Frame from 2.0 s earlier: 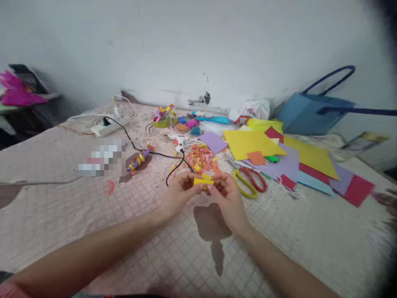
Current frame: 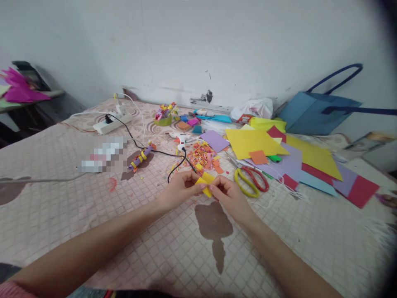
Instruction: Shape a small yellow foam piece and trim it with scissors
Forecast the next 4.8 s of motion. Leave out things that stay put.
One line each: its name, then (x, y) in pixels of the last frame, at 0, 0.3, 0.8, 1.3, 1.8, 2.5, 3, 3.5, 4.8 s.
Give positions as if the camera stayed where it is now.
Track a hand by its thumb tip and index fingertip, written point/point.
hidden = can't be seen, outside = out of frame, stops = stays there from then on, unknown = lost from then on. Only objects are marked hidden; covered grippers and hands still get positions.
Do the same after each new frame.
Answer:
yellow foam rectangle: (204, 187) (203, 185) (203, 182) (204, 187) (203, 183) (202, 176) (201, 178) (199, 177) (197, 177)
small yellow foam offcut: (208, 177) (208, 177) (208, 177) (208, 177) (208, 177) (208, 177) (212, 180) (221, 142) hidden
left hand: (210, 188)/(203, 187) (210, 189)/(203, 193) (211, 187)/(203, 196) (205, 179)/(197, 188) (207, 178)/(198, 186) (204, 172)/(197, 178) (204, 174)/(196, 179) (203, 174)/(194, 178) (202, 174)/(192, 179)
right hand: (209, 184)/(212, 192) (208, 184)/(210, 192) (208, 184)/(211, 192) (206, 185)/(208, 193) (213, 171)/(209, 171) (214, 167)/(210, 171) (211, 184)/(214, 179) (225, 142)/(225, 144) unknown

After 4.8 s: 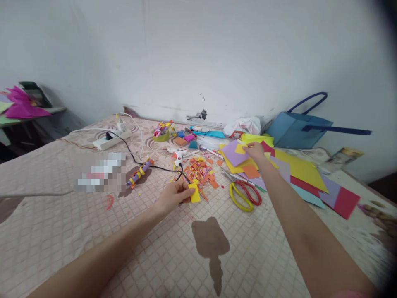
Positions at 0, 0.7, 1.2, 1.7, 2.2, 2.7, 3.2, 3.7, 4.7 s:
small yellow foam offcut: hidden (240, 157) (240, 157) (238, 157) (231, 160) (220, 163) stops
small lavender foam sheet: hidden (234, 159) (234, 159) (234, 159) (228, 159) (223, 160) (215, 162) stops
left hand: (198, 190)/(189, 195) (200, 192)/(191, 196) (199, 192)/(192, 196) (198, 191)/(191, 196) (199, 192)/(192, 196) (199, 191)/(191, 196) (199, 191)/(191, 195) (202, 196)/(194, 199) (200, 195)/(196, 189)

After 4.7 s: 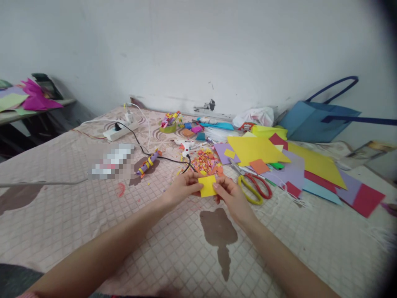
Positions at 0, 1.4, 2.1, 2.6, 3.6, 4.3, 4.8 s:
left hand: (209, 186)/(204, 180) (208, 185)/(200, 184) (209, 186)/(203, 179) (210, 186)/(203, 179) (214, 191)/(209, 192) (212, 188)/(204, 194) (215, 197)/(207, 201)
right hand: (214, 184)/(216, 186) (213, 184)/(218, 179) (210, 185)/(212, 190) (211, 186)/(213, 192) stops

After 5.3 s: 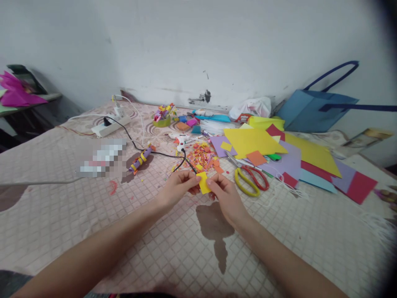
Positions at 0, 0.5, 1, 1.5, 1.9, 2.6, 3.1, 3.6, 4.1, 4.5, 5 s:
yellow foam rectangle: (203, 183) (202, 189) (207, 181) (208, 180) (208, 179) (208, 176) (204, 172) (203, 178) (201, 178) stops
left hand: (204, 179)/(198, 186) (204, 178)/(197, 188) (211, 190)/(203, 197) (205, 178)/(208, 194) (206, 179)/(207, 189) (204, 179)/(203, 182) (199, 173)/(194, 176) (203, 177)/(199, 174) (201, 176)/(195, 175) stops
right hand: (206, 180)/(210, 188) (204, 182)/(207, 190) (209, 177)/(211, 183) (210, 177)/(211, 182) (209, 178)/(210, 178) (212, 177)/(215, 175) (211, 179)/(211, 178) (212, 180)/(214, 174) (210, 182)/(210, 176) stops

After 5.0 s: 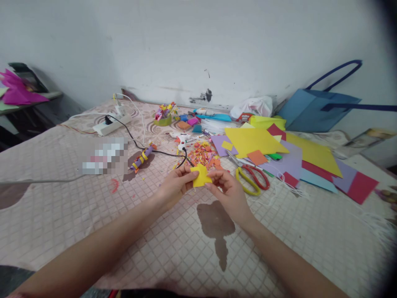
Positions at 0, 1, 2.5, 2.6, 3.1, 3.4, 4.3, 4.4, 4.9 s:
yellow foam rectangle: (200, 176) (201, 180) (199, 186) (199, 186) (199, 184) (200, 183) stops
left hand: (200, 173)/(195, 173) (202, 174)/(197, 174) (205, 180)/(203, 178) (205, 179)/(202, 177) (204, 178)/(203, 174) (204, 179)/(203, 175) (205, 179)/(202, 176) (205, 178)/(202, 175) (206, 176)/(203, 176)
right hand: (207, 184)/(209, 176) (210, 183)/(205, 182) (208, 186)/(201, 181) (208, 187)/(201, 182) (208, 186)/(201, 182) (208, 185)/(205, 184) (208, 186)/(201, 186) (209, 186)/(201, 186) (212, 181)/(207, 182)

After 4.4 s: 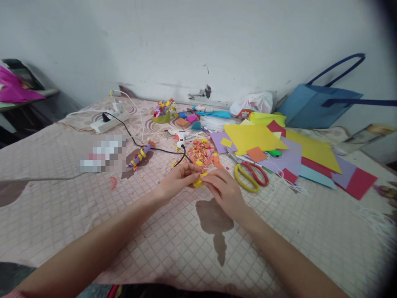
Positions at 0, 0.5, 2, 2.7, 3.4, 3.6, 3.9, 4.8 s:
left hand: (203, 175)/(201, 173) (204, 173)/(201, 173) (205, 181)/(202, 177) (205, 183)/(203, 181) (202, 181)/(203, 182) (206, 181)/(204, 183) (207, 184)/(202, 183) (207, 183)/(199, 185)
right hand: (207, 182)/(200, 183) (211, 178)/(206, 179) (207, 181)/(205, 181) (208, 180)/(207, 182) (206, 180)/(207, 181) (206, 181)/(207, 183) (206, 181)/(207, 183) (210, 174)/(208, 183)

